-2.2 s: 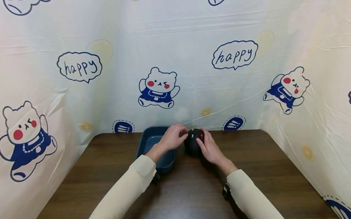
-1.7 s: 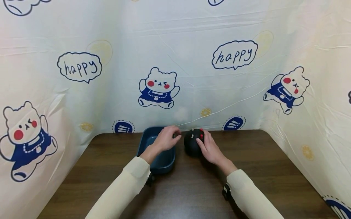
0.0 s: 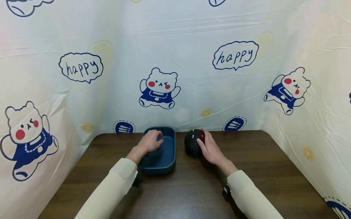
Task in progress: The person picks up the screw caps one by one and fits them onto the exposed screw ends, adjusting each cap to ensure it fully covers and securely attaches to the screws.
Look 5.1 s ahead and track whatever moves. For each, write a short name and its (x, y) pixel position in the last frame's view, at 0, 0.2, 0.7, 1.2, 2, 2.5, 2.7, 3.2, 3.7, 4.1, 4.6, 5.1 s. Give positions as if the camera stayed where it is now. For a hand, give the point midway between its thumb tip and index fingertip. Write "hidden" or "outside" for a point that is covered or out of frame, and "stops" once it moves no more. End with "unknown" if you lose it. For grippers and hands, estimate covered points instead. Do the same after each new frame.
left hand: (158, 138) (156, 139) (154, 143) (156, 146) (157, 147) (157, 149) (157, 148) (155, 146) stops

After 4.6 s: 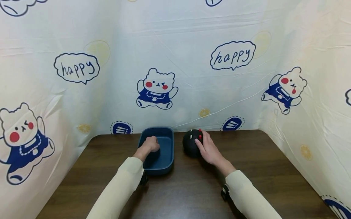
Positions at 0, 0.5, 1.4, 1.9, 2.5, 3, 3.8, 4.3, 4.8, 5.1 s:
small red screw cap: hidden hidden (163, 146) (168, 141) (171, 138) (175, 135) (182, 129) (185, 128) (189, 127) (190, 126)
left hand: (150, 146) (152, 146) (158, 146) (163, 141) (166, 138) (170, 136) (177, 129) (181, 128) (184, 127) (186, 126)

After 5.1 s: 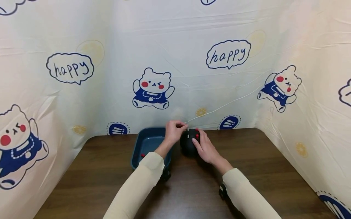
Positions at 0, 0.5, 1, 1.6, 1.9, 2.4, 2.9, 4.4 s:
left hand: (183, 126) (185, 125) (185, 127) (184, 129) (181, 128) (170, 132) (158, 135) (143, 151)

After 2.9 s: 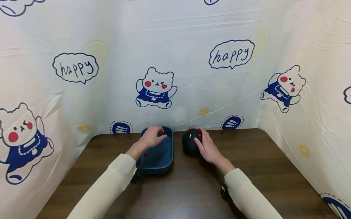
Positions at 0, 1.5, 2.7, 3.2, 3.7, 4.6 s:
small red screw cap: (146, 155) hidden hidden hidden (163, 152) (168, 145)
left hand: (161, 135) (145, 150) (146, 155) (149, 156) (158, 152) (163, 145)

